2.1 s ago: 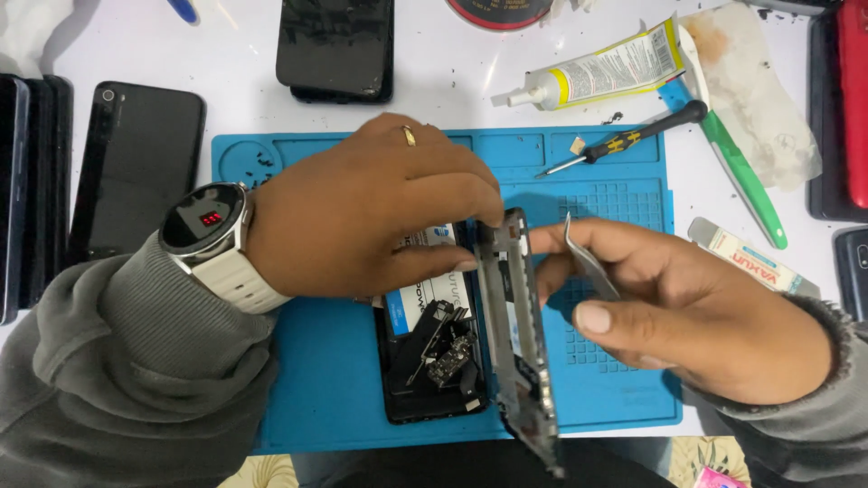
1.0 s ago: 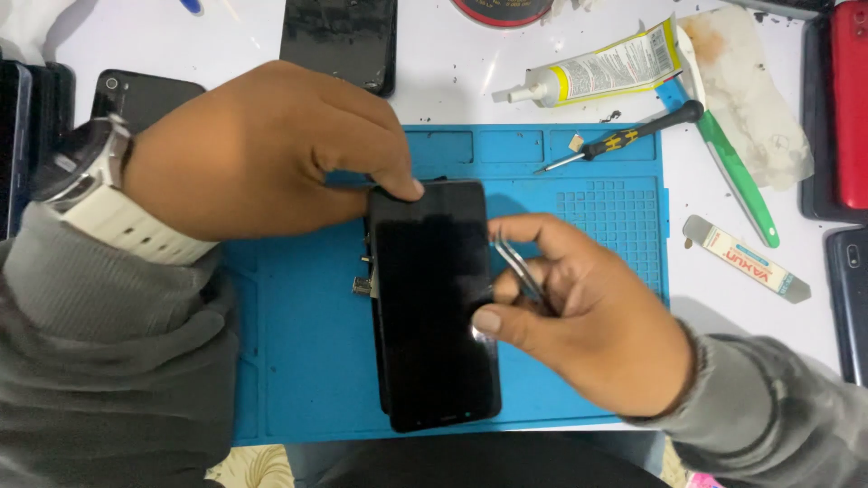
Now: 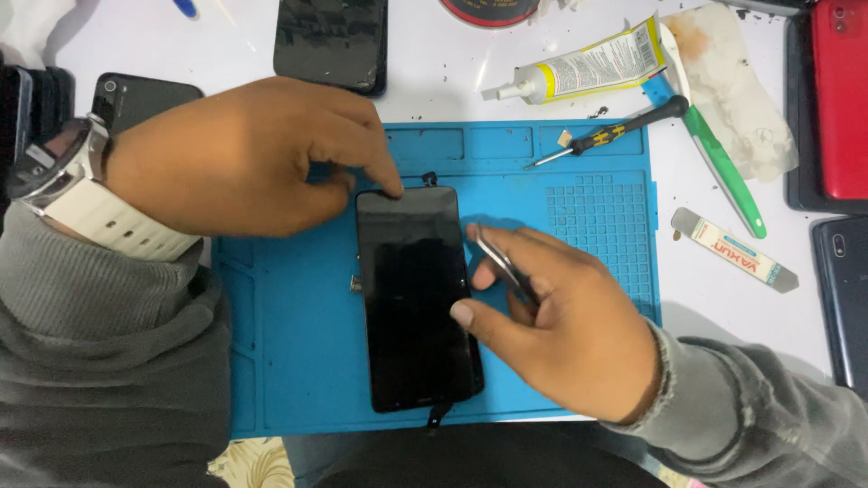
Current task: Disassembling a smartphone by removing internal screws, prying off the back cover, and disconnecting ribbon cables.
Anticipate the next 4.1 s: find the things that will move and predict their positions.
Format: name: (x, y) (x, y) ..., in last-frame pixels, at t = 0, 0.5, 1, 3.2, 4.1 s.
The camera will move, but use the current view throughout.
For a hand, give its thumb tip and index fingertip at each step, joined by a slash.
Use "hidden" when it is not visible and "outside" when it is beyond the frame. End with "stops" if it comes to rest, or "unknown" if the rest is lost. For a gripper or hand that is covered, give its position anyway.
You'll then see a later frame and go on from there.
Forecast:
phone screen assembly with metal frame: (418, 298) (420, 292) (418, 280) outside (306, 23)
black phone housing with battery and parts: hidden hidden (371, 224) hidden (337, 83)
curved metal tweezers: (509, 271) (534, 274) (531, 286) (560, 276) (621, 321)
left hand: (343, 177)/(399, 184) (479, 341)/(362, 210) (458, 326)/(383, 204) (417, 17)/outside (497, 418)/(494, 272)
right hand: (463, 307)/(460, 235) (507, 310)/(485, 244) (514, 323)/(475, 266) (525, 306)/(498, 240) (600, 362)/(612, 300)

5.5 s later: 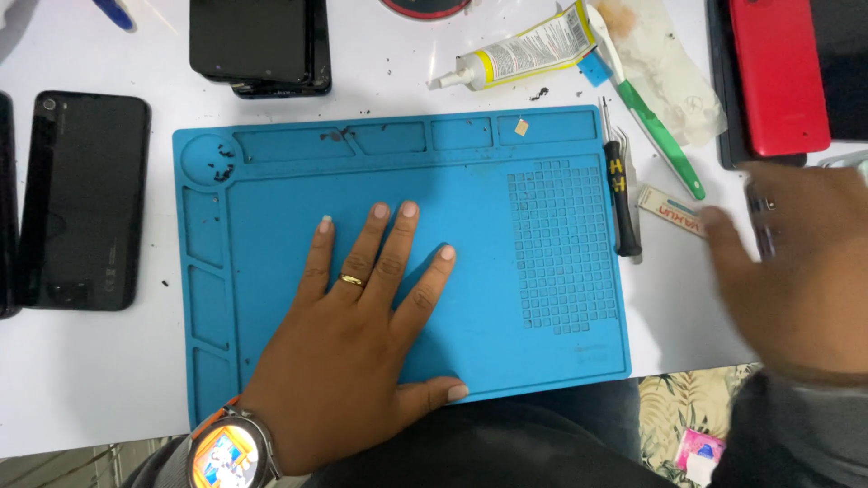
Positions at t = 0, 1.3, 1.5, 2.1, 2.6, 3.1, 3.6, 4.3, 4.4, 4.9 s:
black smartphone with notch screen: (844, 75) (691, 178) (665, 195) (427, 151) (412, 139) (418, 151) (415, 173) (395, 182) (396, 187) (419, 173)
left hand: (467, 392)/(451, 253) (393, 300)/(323, 333) (381, 158)/(383, 67) (427, 142)/(464, 139) (444, 174)/(452, 125) (460, 203)/(450, 148) (479, 233)/(460, 173) (446, 272)/(461, 217) (442, 289)/(465, 232) (407, 147)/(422, 155)

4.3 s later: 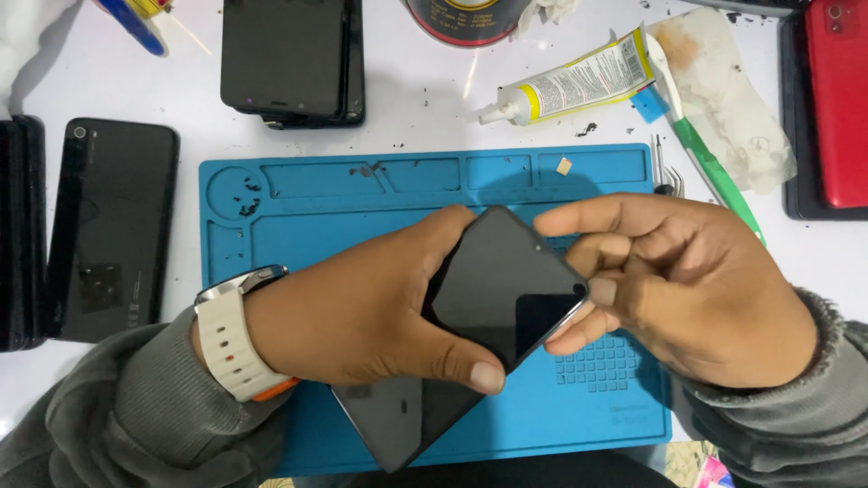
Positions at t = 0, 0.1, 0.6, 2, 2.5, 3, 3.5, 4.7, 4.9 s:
black smartphone with notch screen: (468, 332) (469, 347) (491, 283) (451, 259) (443, 245) (438, 244) (439, 250) (428, 234) (427, 231)
Yaxun flat metal pry tool: (741, 281) (741, 281) (741, 281) (741, 281) (741, 281) (741, 281) (709, 251) (574, 285) (585, 274)
left hand: (497, 372)/(502, 274) (493, 391)/(506, 290) (453, 208)/(465, 207) (417, 177)/(416, 87) (461, 224)/(445, 140) (460, 223)/(449, 131) (461, 226)/(447, 136) (449, 212)/(430, 129) (447, 209)/(426, 130)
right hand: (587, 280)/(542, 224) (592, 292)/(529, 239) (647, 291)/(566, 201) (564, 368)/(506, 270) (519, 391)/(500, 261) (717, 231)/(738, 207) (712, 247)/(734, 254) (575, 290)/(558, 262) (579, 293)/(553, 248)

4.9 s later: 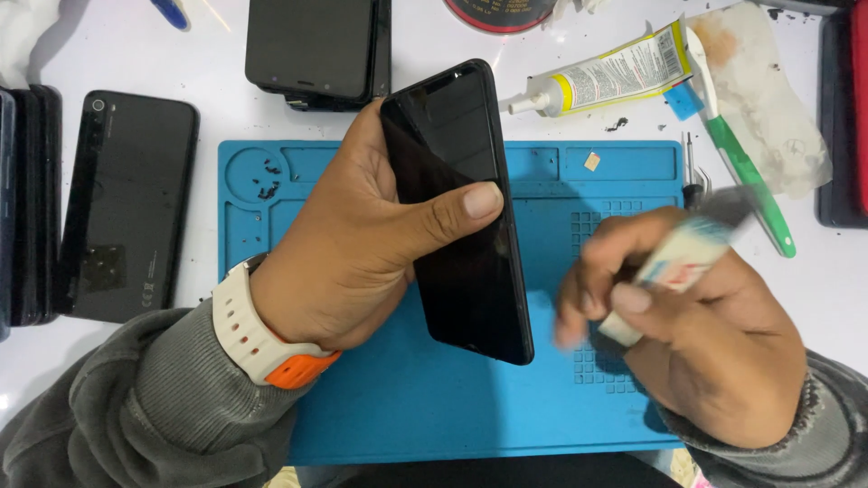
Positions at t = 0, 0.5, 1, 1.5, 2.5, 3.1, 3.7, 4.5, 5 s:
black smartphone with notch screen: (460, 220) (458, 218) (458, 214) (458, 211) (441, 192) (445, 199) (459, 200) (463, 204) (469, 211)
Yaxun flat metal pry tool: (678, 264) hidden (691, 268) (679, 271) (691, 304) (694, 317) (679, 276) (626, 330) (599, 325)
left hand: (487, 197)/(462, 115) (486, 192)/(463, 110) (485, 191)/(458, 109) (491, 193)/(451, 93) (473, 177)/(410, 90) (479, 180)/(422, 103) (463, 168)/(435, 91) (484, 180)/(435, 104) (491, 188)/(448, 99)
right hand: (616, 290)/(590, 242) (727, 279)/(612, 162) (603, 299)/(581, 265) (580, 303)/(572, 256) (572, 285)/(588, 270) (565, 292)/(583, 282) (587, 290)/(583, 268) (558, 285)/(552, 308) (568, 307)/(570, 321)

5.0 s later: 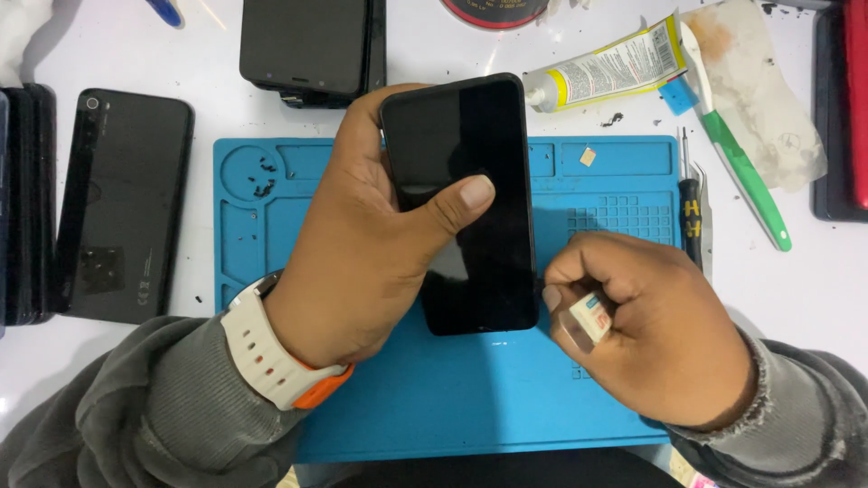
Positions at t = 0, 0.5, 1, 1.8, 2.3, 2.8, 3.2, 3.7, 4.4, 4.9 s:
black smartphone with notch screen: (464, 206) (447, 191) (453, 203) (446, 186) (462, 223) (486, 265) (494, 285) (496, 313) (507, 341) (535, 232)
Yaxun flat metal pry tool: (591, 316) (624, 278) (647, 351) (653, 366) (617, 362) (577, 334) (621, 303) (686, 298) (633, 296) (790, 200)
left hand: (485, 182)/(441, 94) (458, 153)/(429, 80) (477, 176)/(442, 104) (450, 150)/(413, 105) (506, 198)/(460, 113) (534, 256)/(487, 168) (543, 286)/(503, 188) (567, 368)/(523, 217) (538, 422)/(550, 219) (479, 190)/(468, 143)
right hand: (564, 302)/(566, 316) (599, 273)/(596, 279) (550, 325)/(526, 259) (563, 305)/(551, 248) (552, 336)/(516, 245) (548, 330)/(558, 339) (552, 313)/(556, 248) (589, 282)/(563, 228) (590, 342)/(537, 275) (694, 286)/(619, 156)

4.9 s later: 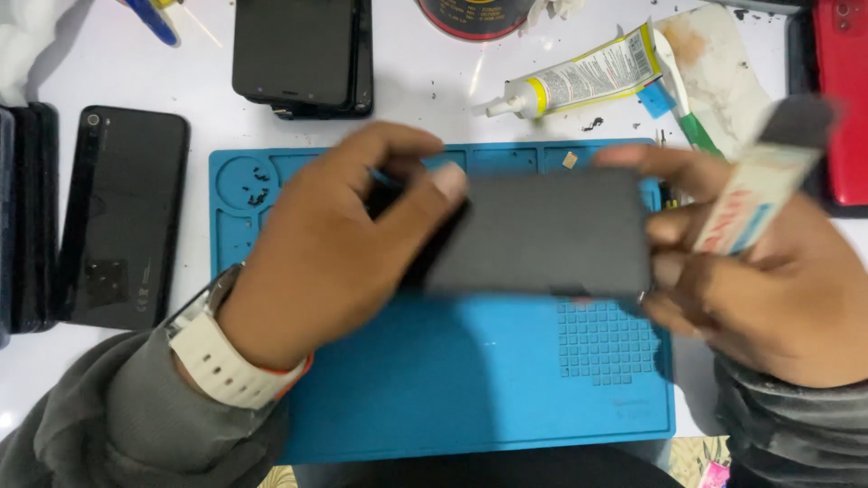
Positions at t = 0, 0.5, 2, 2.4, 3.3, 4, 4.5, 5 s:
black smartphone with notch screen: (515, 233) (478, 198) (445, 250) (446, 224) (507, 290) (508, 288) (505, 298) (423, 268)
Yaxun flat metal pry tool: (753, 197) (713, 351) (596, 371) (565, 365) (694, 219) (695, 230) (695, 211) (694, 187)
left hand: (458, 193)/(450, 150) (457, 190)/(398, 106) (469, 214)/(404, 184) (521, 274)/(377, 73) (531, 378)/(490, 155) (507, 372)/(508, 165) (508, 387)/(506, 159) (453, 268)/(520, 198)
right hand: (669, 281)/(594, 159) (595, 289)/(610, 200) (563, 348)/(519, 304) (535, 358)/(511, 303) (588, 242)/(568, 193) (604, 245)/(570, 208) (603, 225)/(567, 216) (618, 205)/(575, 182)

